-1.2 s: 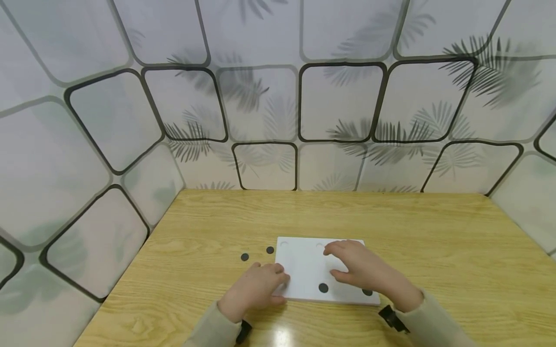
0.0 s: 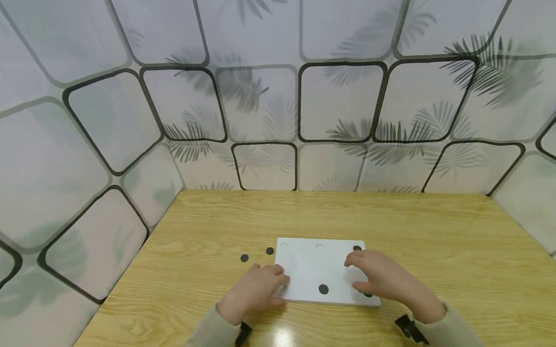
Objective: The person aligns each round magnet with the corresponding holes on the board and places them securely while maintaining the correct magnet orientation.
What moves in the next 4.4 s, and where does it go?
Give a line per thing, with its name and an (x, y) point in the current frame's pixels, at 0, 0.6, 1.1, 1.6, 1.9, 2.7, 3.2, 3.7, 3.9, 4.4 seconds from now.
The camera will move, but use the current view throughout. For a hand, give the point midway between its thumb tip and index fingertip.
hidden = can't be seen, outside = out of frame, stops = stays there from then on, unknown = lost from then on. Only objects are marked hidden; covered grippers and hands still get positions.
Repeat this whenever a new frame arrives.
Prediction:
right hand: (348, 276) (356, 293) (356, 289) stops

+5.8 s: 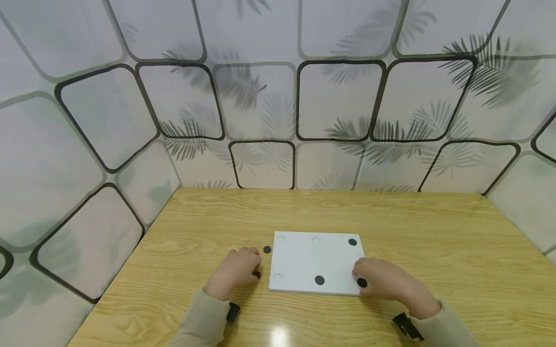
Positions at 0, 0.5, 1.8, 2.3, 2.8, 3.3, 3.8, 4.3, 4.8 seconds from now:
round black magnet: (256, 275) (254, 276) (265, 265) (282, 248) (295, 240) (305, 239) (314, 239) (318, 238) (318, 239)
left hand: (255, 277) (252, 279) (263, 267) (280, 249) (291, 242) (302, 242) (310, 240) (314, 240) (315, 238)

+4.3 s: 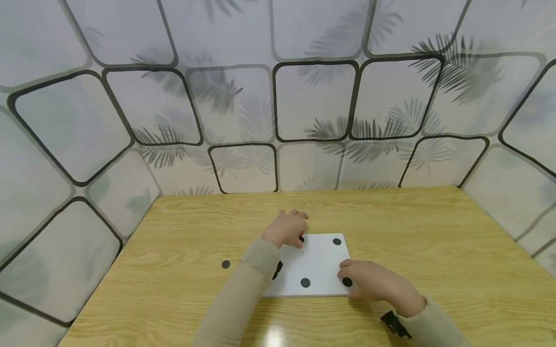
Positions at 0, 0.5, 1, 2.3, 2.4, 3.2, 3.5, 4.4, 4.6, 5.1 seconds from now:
left hand: (298, 241) (299, 240) (299, 240) (305, 242) (306, 241) (301, 246) (299, 249) (281, 246) (271, 245) (255, 245)

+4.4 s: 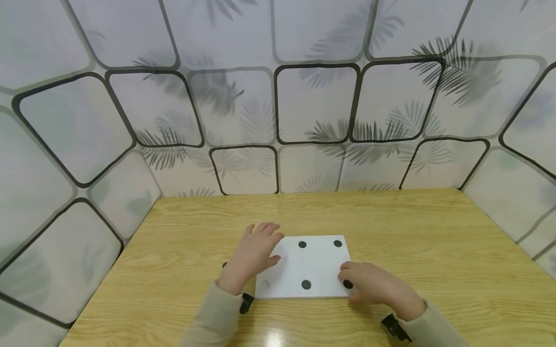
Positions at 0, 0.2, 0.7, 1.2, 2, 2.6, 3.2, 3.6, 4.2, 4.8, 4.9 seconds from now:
left hand: (281, 248) (272, 247) (256, 246) (254, 249) (255, 252) (252, 260) (251, 266) stops

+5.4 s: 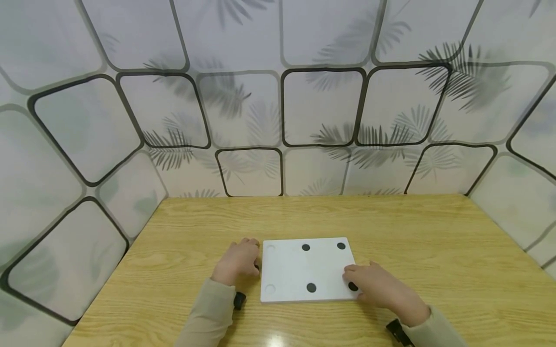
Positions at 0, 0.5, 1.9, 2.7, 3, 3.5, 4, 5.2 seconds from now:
round black magnet: (257, 267) (258, 266) (270, 284) stops
left hand: (254, 269) (254, 269) (267, 286) (269, 287) (268, 287) (268, 287) (283, 268) (256, 252)

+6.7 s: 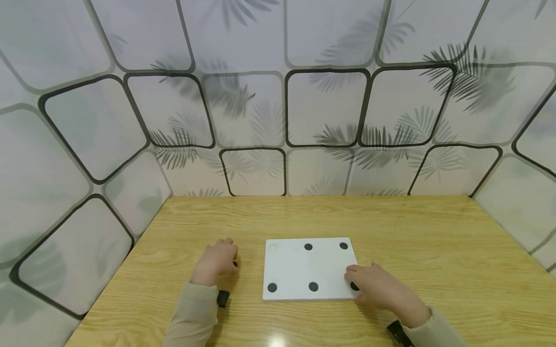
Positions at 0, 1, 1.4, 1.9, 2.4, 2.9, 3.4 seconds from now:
round black magnet: (235, 264) (234, 264) (235, 265) (237, 264) (241, 262) (246, 260) (258, 254)
left hand: (235, 265) (233, 266) (233, 266) (236, 264) (237, 263) (242, 262) (253, 256)

